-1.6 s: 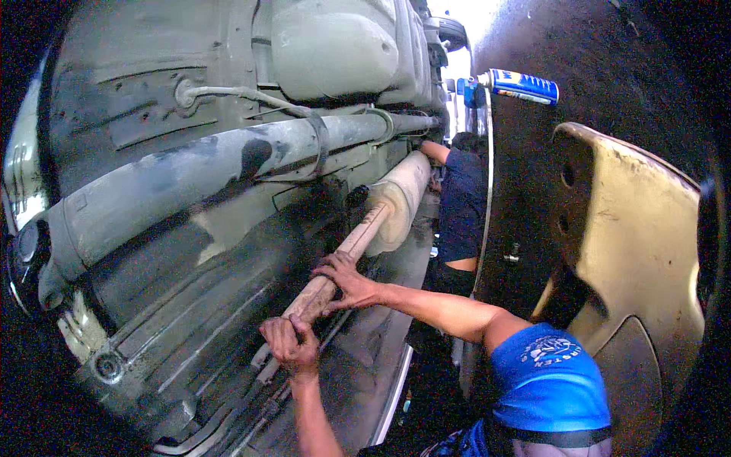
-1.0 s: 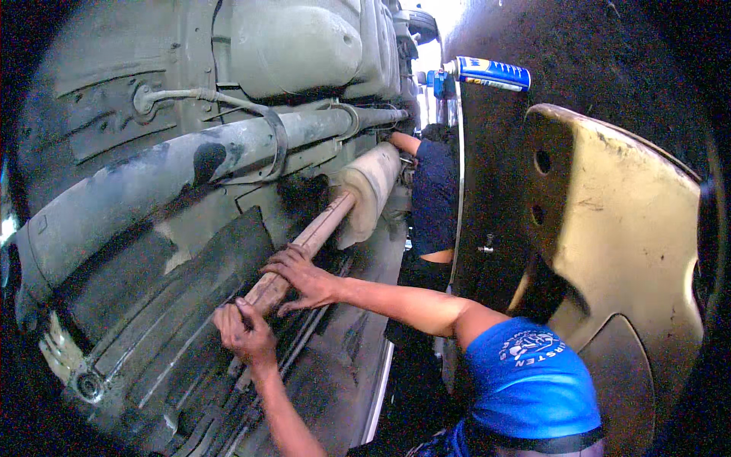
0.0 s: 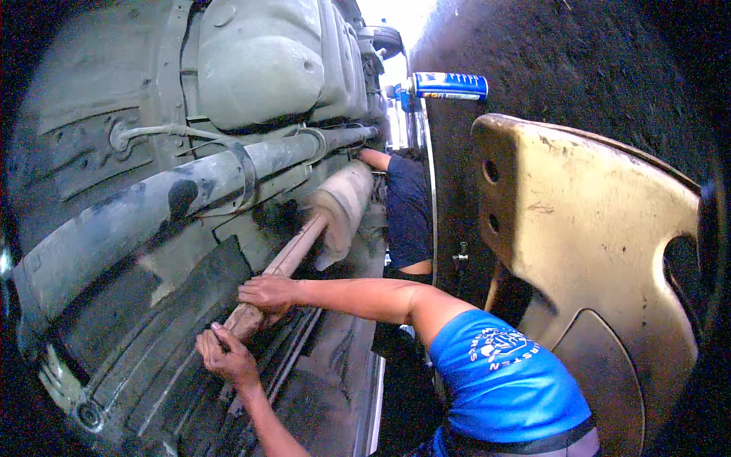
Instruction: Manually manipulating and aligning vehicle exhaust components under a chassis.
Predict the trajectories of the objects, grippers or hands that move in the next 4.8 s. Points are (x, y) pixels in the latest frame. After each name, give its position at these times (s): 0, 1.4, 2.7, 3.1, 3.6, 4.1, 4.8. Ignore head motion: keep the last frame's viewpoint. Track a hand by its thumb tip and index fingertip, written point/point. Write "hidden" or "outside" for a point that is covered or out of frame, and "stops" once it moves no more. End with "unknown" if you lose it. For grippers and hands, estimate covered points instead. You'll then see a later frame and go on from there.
rusty exhaust pipe with muffler: (304, 241) (291, 254) (297, 246) (299, 245) (294, 249) (295, 253) (296, 247)
left hand: (213, 329)/(217, 335) (216, 331)/(215, 335) (213, 332)/(219, 341) (216, 329)/(221, 337) (213, 334)/(220, 342) (230, 342)/(235, 351) (213, 329)/(216, 335)
right hand: (265, 324)/(239, 300) (263, 328)/(236, 304) (268, 331)/(232, 306) (271, 330)/(234, 302) (265, 333)/(237, 308) (279, 334)/(240, 311) (267, 331)/(230, 304)

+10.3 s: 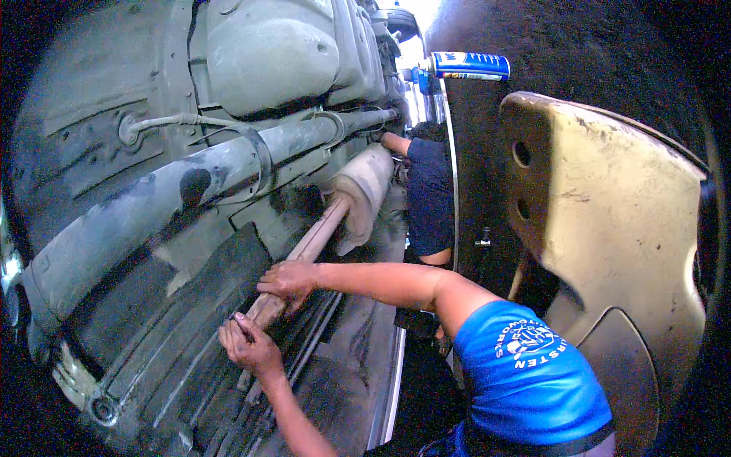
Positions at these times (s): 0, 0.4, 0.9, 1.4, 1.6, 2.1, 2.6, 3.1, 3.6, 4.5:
left hand: (237, 316)/(243, 324) (249, 319)/(255, 328) (243, 315)/(243, 320) (249, 315)/(255, 326) (246, 316)/(252, 326) (238, 316)/(241, 321) (250, 322)/(255, 331) (244, 318)/(237, 318) (251, 320)/(256, 330) (254, 317)/(257, 325)

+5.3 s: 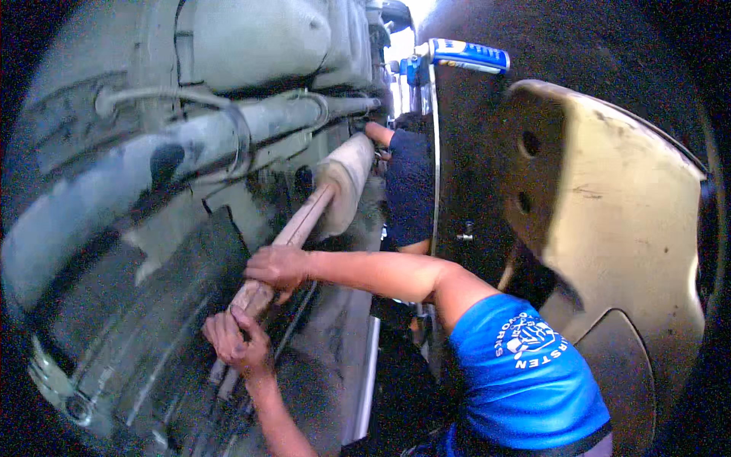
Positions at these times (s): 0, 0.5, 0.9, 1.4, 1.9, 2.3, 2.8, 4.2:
rusty exhaust pipe with muffler: (308, 214) (281, 230) (275, 228) (286, 222) (292, 216) stops
left hand: (230, 310)/(230, 314) (209, 305)/(211, 309) (201, 304)/(202, 309) (213, 316)/(214, 321) (208, 318)/(208, 323) (209, 317)/(212, 327) stops
right hand: (274, 302)/(247, 275) (263, 299)/(239, 272) (257, 299)/(232, 274) (263, 307)/(234, 280) (261, 305)/(232, 281) stops

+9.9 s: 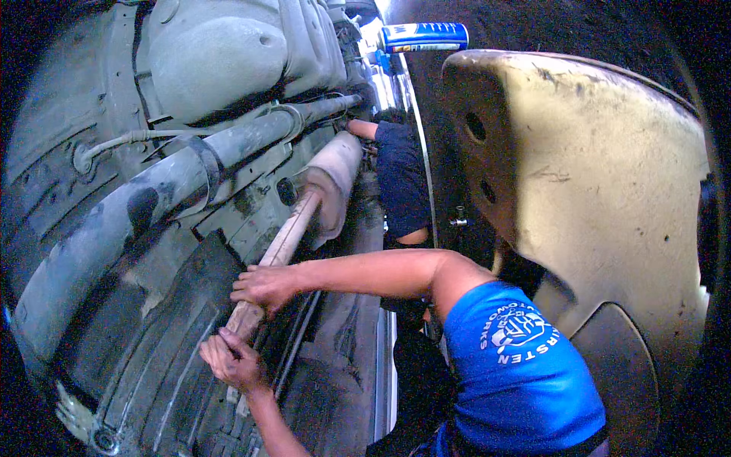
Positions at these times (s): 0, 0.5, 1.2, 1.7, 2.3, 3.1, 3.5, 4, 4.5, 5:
left hand: (222, 330)/(229, 340) (216, 331)/(222, 337) (221, 329)/(225, 335) (212, 325)/(216, 329) (223, 333)/(228, 340) (224, 330)/(231, 339) (223, 332)/(225, 337) (223, 333)/(226, 337) (219, 332)/(219, 335) (222, 327)/(228, 335)
right hand: (274, 316)/(234, 298) (269, 314)/(231, 298) (273, 315)/(233, 298) (264, 308)/(229, 293) (272, 316)/(233, 299) (274, 314)/(235, 298) (270, 314)/(233, 299) (265, 311)/(235, 295) (266, 315)/(233, 286) (270, 311)/(236, 283)

